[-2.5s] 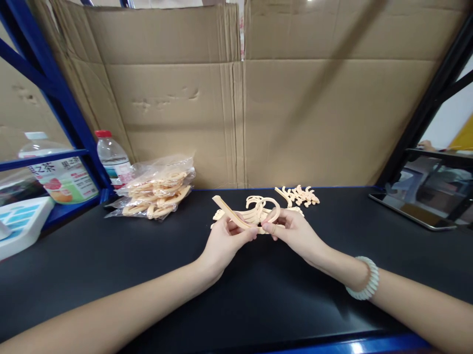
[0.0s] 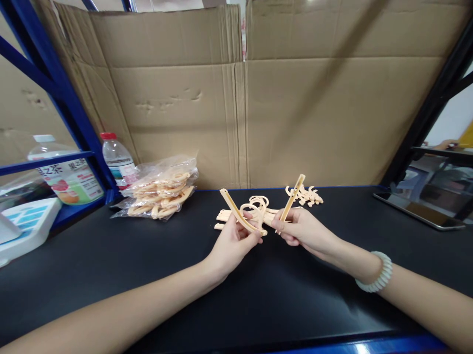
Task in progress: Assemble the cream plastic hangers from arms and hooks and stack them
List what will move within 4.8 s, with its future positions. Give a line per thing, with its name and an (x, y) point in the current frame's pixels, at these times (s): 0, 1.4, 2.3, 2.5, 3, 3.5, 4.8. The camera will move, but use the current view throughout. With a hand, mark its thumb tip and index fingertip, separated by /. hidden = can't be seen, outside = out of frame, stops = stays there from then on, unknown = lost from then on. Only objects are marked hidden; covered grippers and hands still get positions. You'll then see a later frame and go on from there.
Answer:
cream plastic hanger: (249, 224) (255, 227) (259, 228) (260, 226) (255, 209) (261, 226) (257, 208)
cream hanger arm piece: (290, 201) (273, 205) (282, 208) (282, 205) (285, 210) (285, 232) hidden
left hand: (266, 232)/(251, 219) (271, 237)/(257, 223) (264, 228)/(252, 218) (266, 228)/(254, 218) (245, 209)/(233, 208) (234, 232)/(228, 230) (254, 223)/(247, 203)
right hand: (268, 221)/(275, 227) (270, 232)/(266, 224) (269, 234)/(269, 226) (267, 232)/(269, 224) (291, 216)/(294, 210) (296, 232)/(299, 228) (265, 216)/(265, 200)

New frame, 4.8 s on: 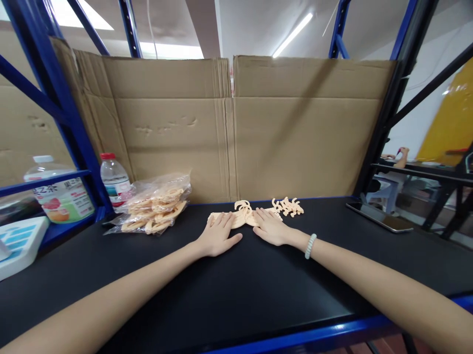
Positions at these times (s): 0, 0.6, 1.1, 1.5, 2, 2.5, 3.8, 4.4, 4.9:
small cream hooked end piece: hidden hidden hidden hidden hidden (288, 205) (281, 197) (288, 197) (282, 207)
left hand: (243, 234)/(237, 216) (243, 231)/(237, 213) (234, 233)/(241, 229) (234, 232)/(240, 231) (232, 231)/(238, 230) (228, 230)/(232, 228) (230, 232)/(237, 232) (225, 225)/(233, 222) (225, 226)/(232, 225)
right hand: (253, 228)/(253, 213) (253, 224)/(254, 210) (261, 224)/(253, 220) (273, 213)/(270, 216) (297, 203)/(292, 203) (293, 210)/(284, 208) (286, 190)/(284, 193) (278, 208)/(279, 206) (275, 214)/(278, 219)

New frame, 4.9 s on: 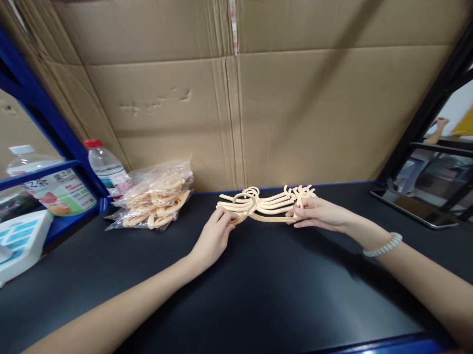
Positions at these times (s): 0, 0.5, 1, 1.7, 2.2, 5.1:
cream plastic hanger: (251, 213) (252, 215) (251, 215) (244, 204) (255, 231) (254, 238)
cream hanger arm piece: (273, 219) (272, 221) (272, 221) (269, 211) (282, 237) (280, 242)
small cream hooked end piece: (299, 202) (297, 206) (297, 206) (299, 193) (319, 231) (324, 238)
left hand: (232, 224)/(240, 223) (232, 224)/(240, 222) (232, 224)/(241, 223) (231, 224)/(238, 216) (229, 241)/(239, 239) (223, 238)/(227, 236)
right hand: (292, 211)/(294, 215) (289, 219)/(298, 217) (289, 216)/(298, 216) (291, 197)/(288, 198) (323, 228)/(319, 226) unknown

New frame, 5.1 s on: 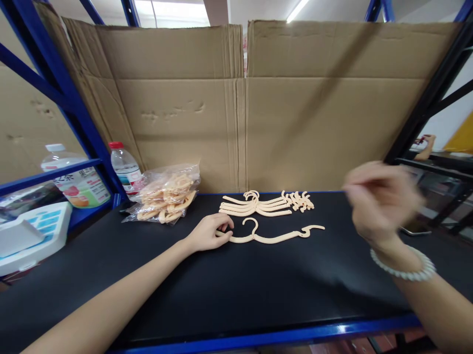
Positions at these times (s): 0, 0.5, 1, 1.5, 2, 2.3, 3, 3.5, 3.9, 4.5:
small cream hooked end piece: hidden hidden hidden hidden hidden hidden hidden hidden (300, 202) (311, 191)
left hand: (228, 233)/(231, 231) (220, 240)/(228, 234) (225, 223)/(227, 224) (225, 217)/(229, 211) (220, 216)/(223, 210) (220, 216)/(223, 210) (227, 216)/(228, 213) stops

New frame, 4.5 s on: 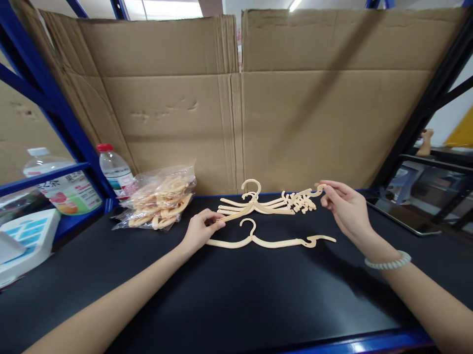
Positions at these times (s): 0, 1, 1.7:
small cream hooked end piece: (313, 192) (307, 196) (303, 203)
right hand: (324, 187)/(320, 184) (301, 208)/(302, 210) (298, 215)/(305, 216)

